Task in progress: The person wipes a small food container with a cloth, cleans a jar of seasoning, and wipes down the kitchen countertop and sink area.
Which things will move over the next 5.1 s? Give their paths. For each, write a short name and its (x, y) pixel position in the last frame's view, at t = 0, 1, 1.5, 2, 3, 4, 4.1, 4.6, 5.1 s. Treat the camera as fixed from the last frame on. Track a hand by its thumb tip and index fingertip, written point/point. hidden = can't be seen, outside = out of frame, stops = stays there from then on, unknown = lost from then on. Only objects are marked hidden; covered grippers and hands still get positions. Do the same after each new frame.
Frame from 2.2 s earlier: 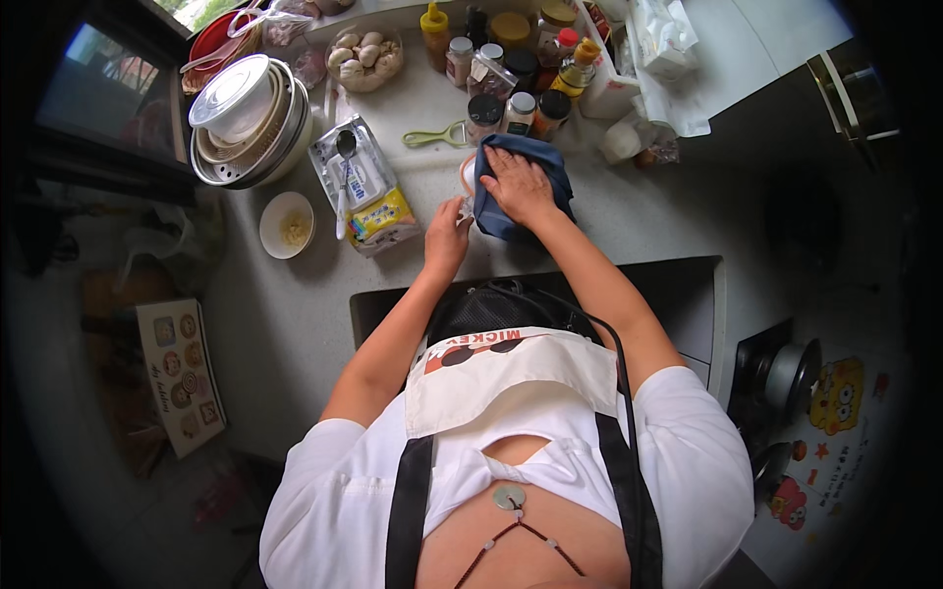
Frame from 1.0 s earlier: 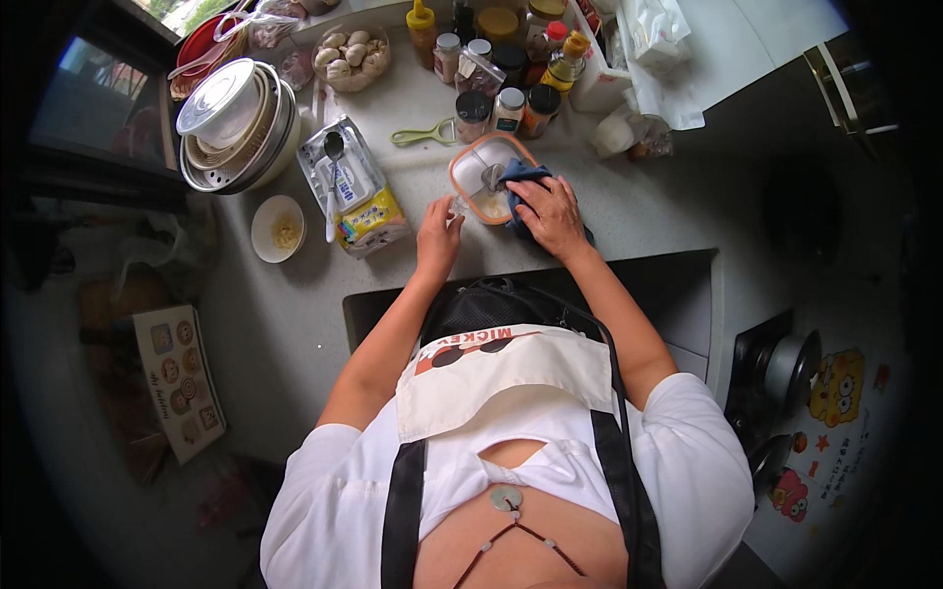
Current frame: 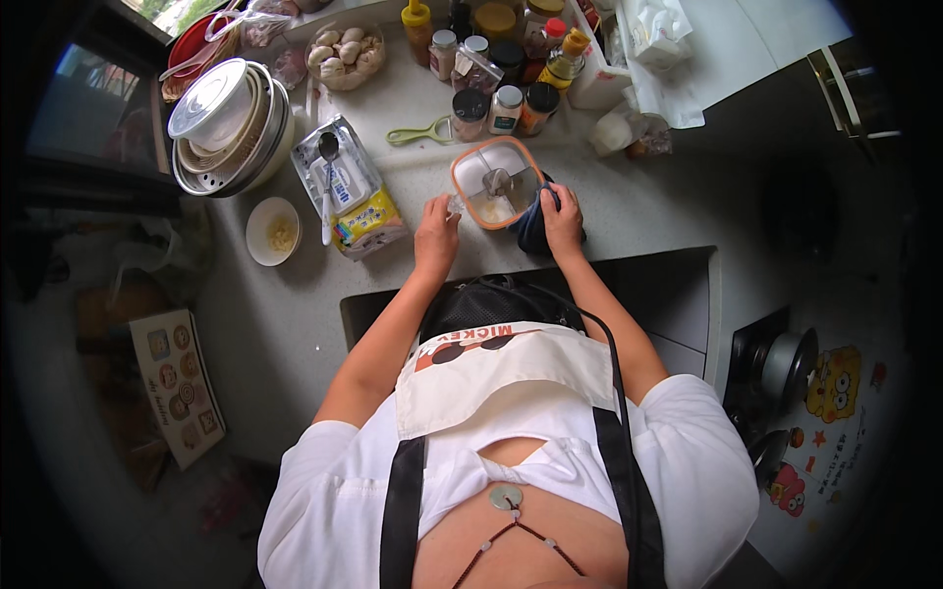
clear seasoning box with orange rim: (497, 181) (498, 183) (500, 181) (500, 182) (494, 193) (494, 195) (494, 193) (498, 198) (483, 211)
dark blue cloth: (538, 222) (542, 223) (531, 221) (534, 227) (533, 237) (553, 163) (552, 181) (549, 194) (547, 231)
right hand: (546, 191)/(549, 188) (548, 191)/(552, 182) (489, 232)/(480, 226) (545, 226)/(537, 217) (542, 233)/(533, 225) (473, 162)/(464, 153) (486, 157)/(479, 147) (533, 173)/(532, 166) (539, 202)/(545, 198)

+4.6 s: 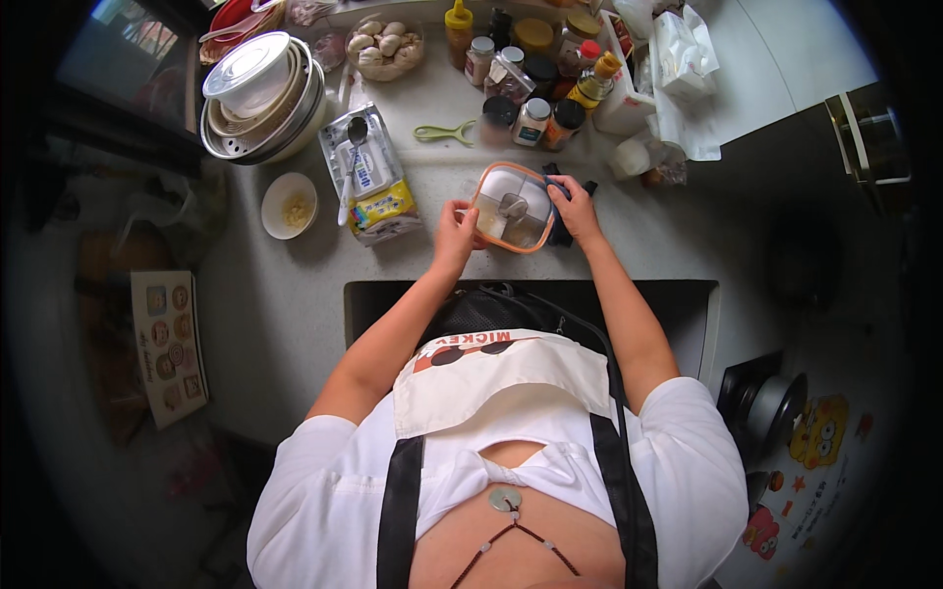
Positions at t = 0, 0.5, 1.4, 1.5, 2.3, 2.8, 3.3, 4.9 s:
clear seasoning box with orange rim: (513, 206) (497, 218) (500, 222) (501, 222) (500, 223) (500, 222) (510, 202) (512, 202)
dark blue cloth: (563, 209) (556, 244) (551, 191) (553, 192) (571, 223) (558, 254) (560, 223) (556, 235)
left hand: (476, 208)/(470, 207) (460, 205)/(453, 199) (462, 209)/(458, 196) (462, 208)/(458, 196) (460, 208)/(457, 195) (459, 212)/(455, 196) (488, 238)/(487, 249) (475, 221)/(465, 192)
right hand: (550, 187)/(550, 180) (553, 216)/(559, 213) (501, 167)/(500, 162) (509, 164)/(507, 160) (538, 213)/(547, 207) (543, 240)/(551, 238) (536, 163)/(544, 158) (545, 244)/(544, 236)

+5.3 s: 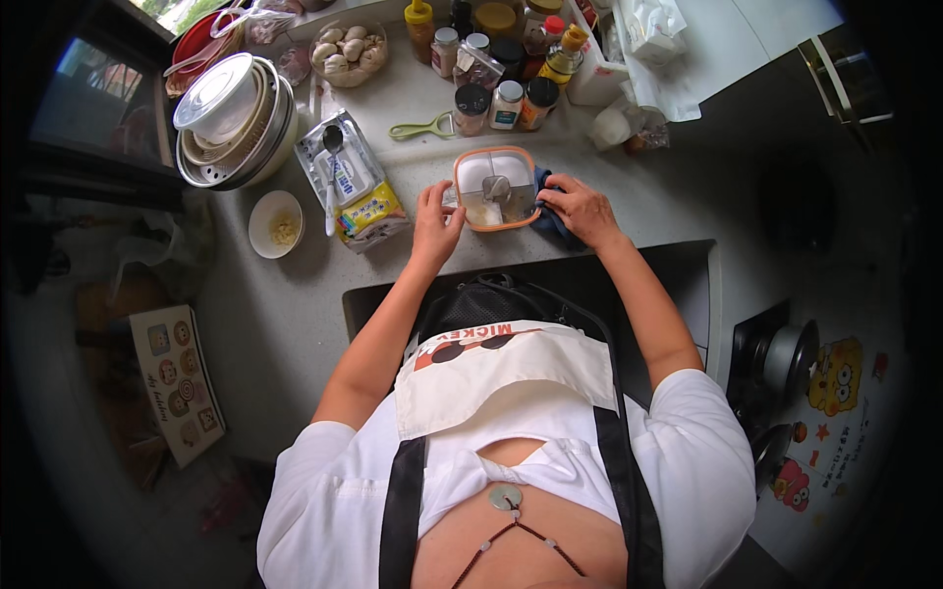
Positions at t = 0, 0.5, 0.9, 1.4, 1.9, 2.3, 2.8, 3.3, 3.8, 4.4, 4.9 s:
clear seasoning box with orange rim: (497, 188) (496, 187) (496, 188) (495, 188) (495, 188) (493, 188) (491, 188) (486, 193) (466, 208) (472, 202) (484, 203)
dark blue cloth: (551, 214) (559, 210) (558, 196) (552, 208) (556, 192) (545, 187) (546, 180) (547, 171) (536, 189) (527, 180) (535, 162)
left hand: (462, 210)/(450, 184) (463, 210)/(450, 185) (463, 211)/(450, 186) (462, 211)/(448, 186) (460, 210)/(445, 182) (460, 213)/(444, 183) (460, 215)/(435, 185) (456, 223)/(448, 216) (440, 209)/(414, 200) (446, 194)/(426, 181) (461, 183)/(455, 154)
right hand: (549, 205)/(545, 197) (553, 168)/(550, 163) (510, 161)/(504, 153) (559, 203)/(556, 193) (558, 192)/(558, 169) (542, 200)/(537, 177) (542, 165)/(530, 150) (535, 165)/(513, 156) (530, 186)/(511, 175) (508, 170)/(486, 163) (538, 137)/(521, 134)

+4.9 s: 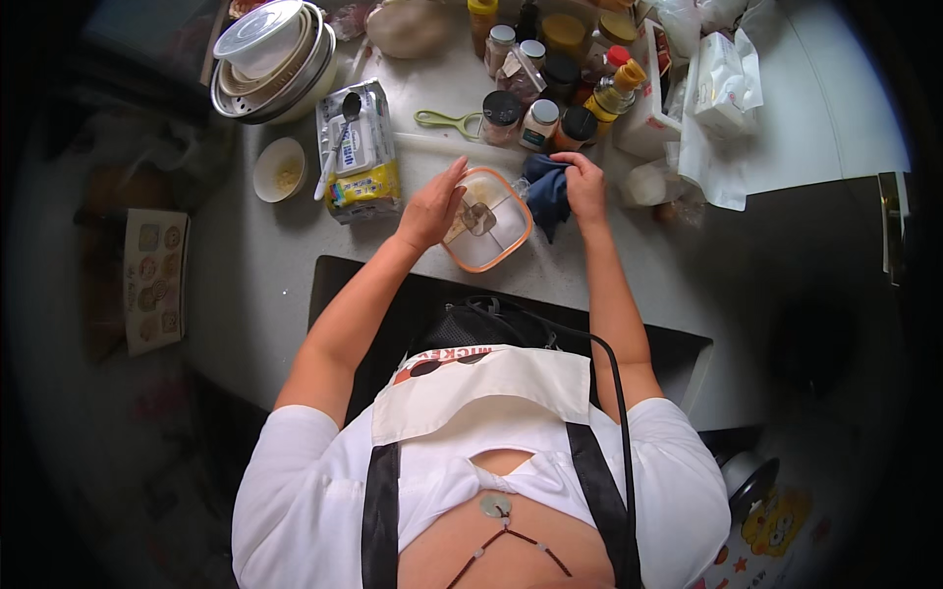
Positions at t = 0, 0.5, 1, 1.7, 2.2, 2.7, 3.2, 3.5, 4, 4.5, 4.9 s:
clear seasoning box with orange rim: (480, 218) (471, 236) (472, 237) (471, 236) (474, 236) (472, 240) (450, 243) (410, 243) (289, 298) (234, 304) (224, 304)
dark blue cloth: (547, 194) (547, 220) (527, 207) (474, 173) (550, 203) stops
left hand: (465, 190)/(467, 158) (475, 178)/(485, 162) (441, 215)/(443, 196) (443, 212)/(442, 194) (440, 209)/(445, 197) (442, 191)/(466, 191) (407, 226)/(435, 198) (378, 268)/(396, 216) (301, 337)/(297, 290) (255, 326)/(247, 313) (242, 331)/(241, 323)
right hand: (566, 169)/(551, 160) (559, 228)/(544, 218) (517, 207)/(515, 185) (486, 171)/(490, 185) (573, 263)/(571, 256) (504, 273)/(520, 245) (513, 255)/(514, 223) (481, 219)/(471, 191) (326, 237)/(322, 224) (268, 271)/(277, 276) (257, 268)/(267, 272)

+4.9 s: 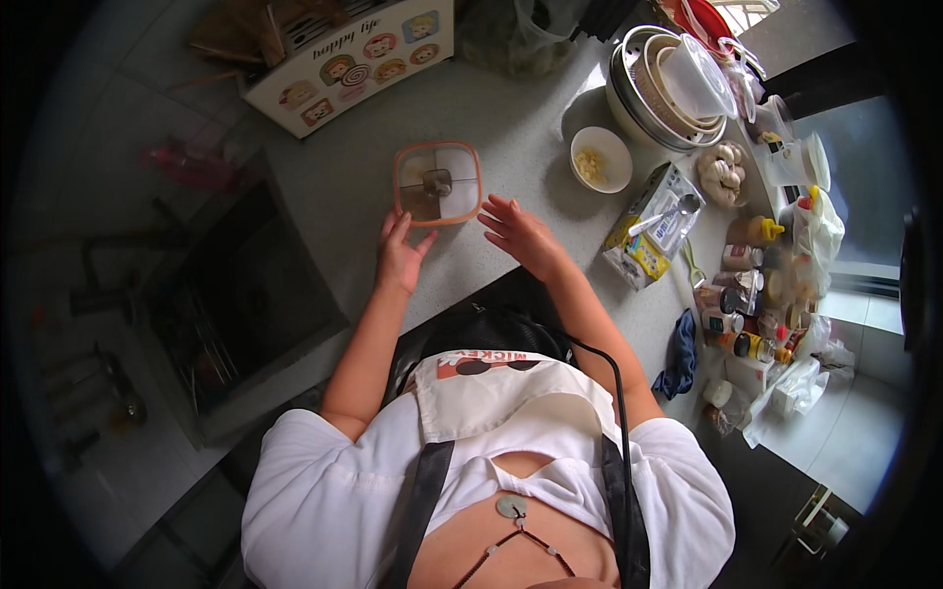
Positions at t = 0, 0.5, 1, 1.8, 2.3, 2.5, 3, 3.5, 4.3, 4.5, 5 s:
clear seasoning box with orange rim: (436, 183) (433, 178) (425, 131) stops
dark blue cloth: (679, 356) (679, 356) (679, 356) (679, 356) (679, 356) (679, 356) (678, 340) (688, 328) (665, 240) (672, 258) (677, 317)
silver and yellow wet wipes pack: (654, 225) (654, 225) (654, 225) (647, 220) (638, 260) (640, 273) (643, 277) (643, 277) (631, 275) (635, 272) (644, 275)
metal spoon with pale handle: (666, 215) (666, 215) (666, 215) (666, 215) (642, 253) (643, 267) (643, 263) (640, 252) (613, 240) (613, 241) (634, 228)
left hand: (408, 217)/(402, 203) (423, 206)/(435, 211) (502, 176)/(502, 174) (613, 212)/(609, 211) (603, 262)/(599, 259) (604, 272)/(599, 270) (620, 265)/(621, 251) (607, 264)/(608, 257) (601, 270)/(603, 271) (601, 271)/(604, 271) (621, 261)/(620, 264)
right hand: (517, 202)/(492, 200) (631, 257)/(619, 248) (654, 280)/(648, 273) (655, 240)/(655, 247) (649, 281)/(648, 288) (641, 299)/(639, 306) (678, 346)/(697, 338) (710, 322)/(722, 317) (659, 251)/(657, 238) (666, 277)/(664, 262) (700, 309)/(703, 294)

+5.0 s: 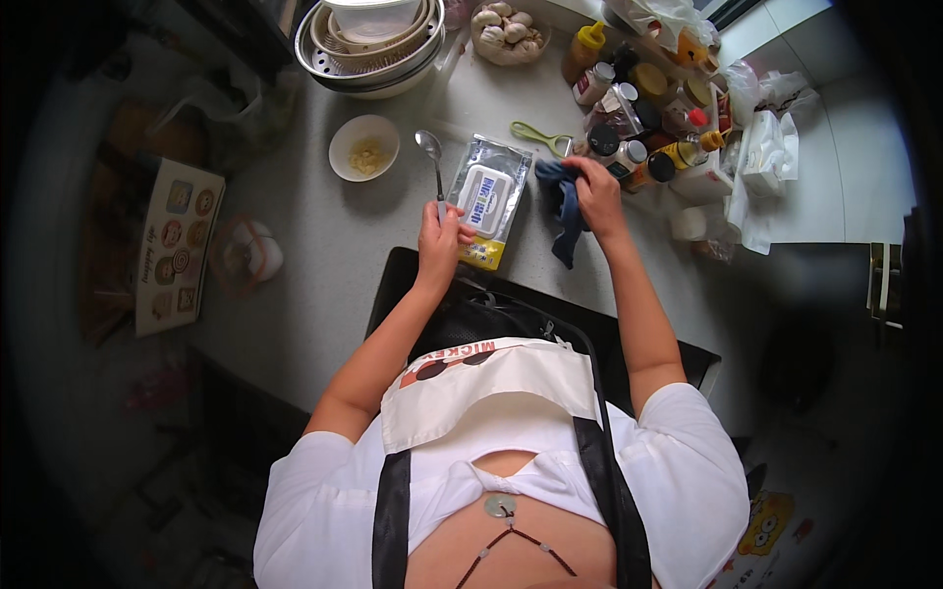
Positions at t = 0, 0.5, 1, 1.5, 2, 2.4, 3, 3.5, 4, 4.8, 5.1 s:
dark blue cloth: (563, 203) (509, 166) (517, 161) (533, 176) (498, 160) (504, 159) (503, 158) (522, 190) (505, 239) (471, 254) (493, 260)
metal spoon with pale handle: (438, 174) (454, 172) (448, 170) (447, 172) (452, 171) (450, 169) (449, 171) (454, 170) (409, 201) (379, 240) (386, 247)
left hand: (451, 210)/(456, 212) (465, 200)/(468, 204) (462, 201)/(464, 203) (459, 202)/(463, 204) (461, 203)/(464, 204) (461, 202)/(465, 205) (462, 205)/(466, 206) (464, 201)/(468, 202) (423, 229)/(431, 231) (394, 264)/(402, 263) (403, 271)/(410, 270)
right hand: (578, 178)/(566, 163) (519, 173)/(502, 165) (531, 172)/(511, 166) (544, 159)/(530, 148) (490, 157)/(475, 144) (497, 168)/(475, 140) (489, 143)/(489, 125) (523, 192)/(522, 169) (513, 244)/(509, 227) (467, 266)/(457, 262) (501, 271)/(491, 270)

